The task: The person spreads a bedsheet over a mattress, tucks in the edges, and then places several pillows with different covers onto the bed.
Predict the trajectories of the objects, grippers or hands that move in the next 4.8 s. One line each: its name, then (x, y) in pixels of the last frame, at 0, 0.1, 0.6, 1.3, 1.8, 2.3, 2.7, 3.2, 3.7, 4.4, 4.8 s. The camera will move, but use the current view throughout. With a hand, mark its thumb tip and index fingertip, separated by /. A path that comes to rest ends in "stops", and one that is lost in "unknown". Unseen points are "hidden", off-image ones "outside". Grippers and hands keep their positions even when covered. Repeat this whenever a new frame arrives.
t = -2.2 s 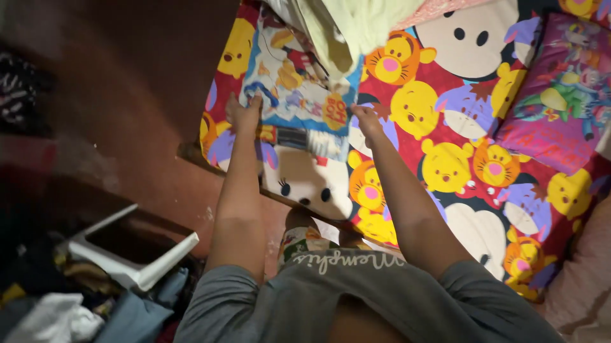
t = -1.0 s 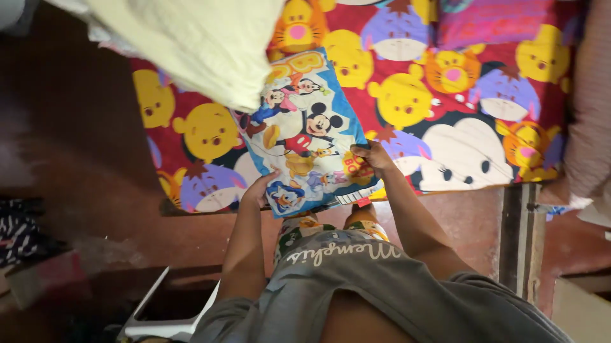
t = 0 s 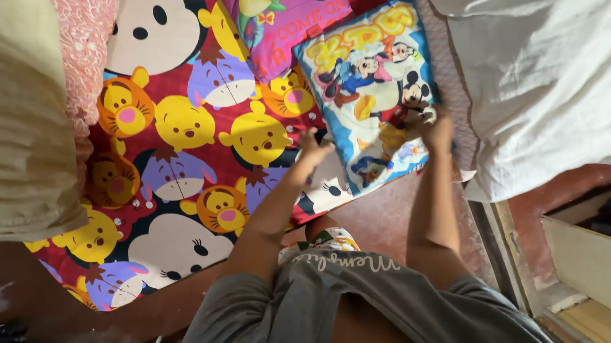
blue Mickey Mouse pillow: (374, 95) (339, 121) stops
magenta Dora pillow: (286, 29) (286, 29) outside (378, 60) (395, 80) (407, 83) stops
pale yellow pillow: (31, 114) (31, 114) (31, 114) (31, 114) (31, 114) (31, 114) (32, 103) (37, 117) (67, 127) (121, 147) (161, 140)
left hand: (332, 143)/(314, 127) (307, 116)/(291, 108) (261, 32)/(256, 40) (305, 77)/(320, 73) (348, 143)/(334, 127) (111, 183)/(99, 193) (22, 187)/(54, 184) (38, 218)/(86, 207) (94, 258)/(97, 245) (102, 284)/(102, 281) (175, 244)/(170, 241)
right hand: (414, 117)/(420, 104) (376, 114)/(382, 99) (313, 113)/(312, 98) (388, 102)/(390, 75) (415, 141)/(451, 140) (259, 151)/(268, 123) (178, 197)/(176, 170) (107, 197)/(126, 171) (132, 163)/(121, 149) (209, 152)/(193, 138) (261, 177)/(262, 176)

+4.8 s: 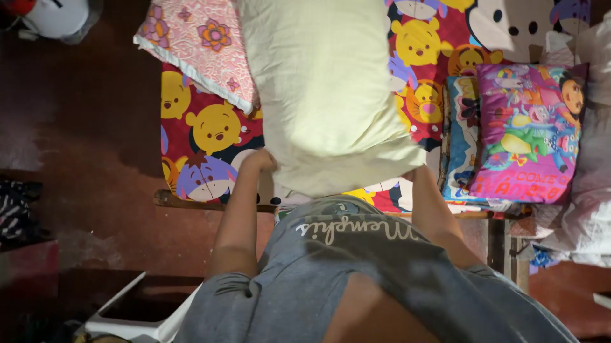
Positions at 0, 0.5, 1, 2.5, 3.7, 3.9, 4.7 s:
pale yellow pillow: (327, 84) (329, 69) (340, 58) (415, 82) stops
pink floral pillow: (200, 43) (200, 43) (200, 43) (241, 33) (314, 65) (370, 75) (443, 121)
left hand: (277, 169)/(271, 165) (302, 77)/(264, 69) (313, 65)/(299, 56) (251, 96)/(250, 97) (260, 83)/(266, 79) (294, 98)/(294, 89) (366, 171)/(356, 161)
right hand: (389, 147)/(384, 148) (409, 101)/(405, 103) (377, 98)/(370, 97) (310, 107)/(314, 96) (366, 47)/(364, 38) (449, 64)/(449, 53) (498, 192)/(479, 187)

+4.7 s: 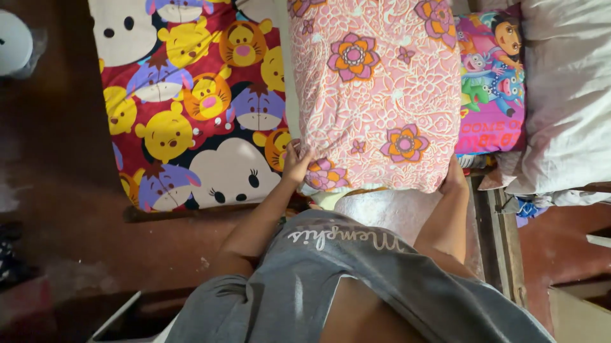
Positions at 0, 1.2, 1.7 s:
pink floral pillow: (377, 86) (375, 100) (375, 100)
left hand: (311, 150)/(302, 142) (284, 186)/(283, 177) (193, 210)/(193, 206)
right hand: (447, 146)/(431, 145) (316, 207)/(318, 206) (249, 193)/(251, 191)

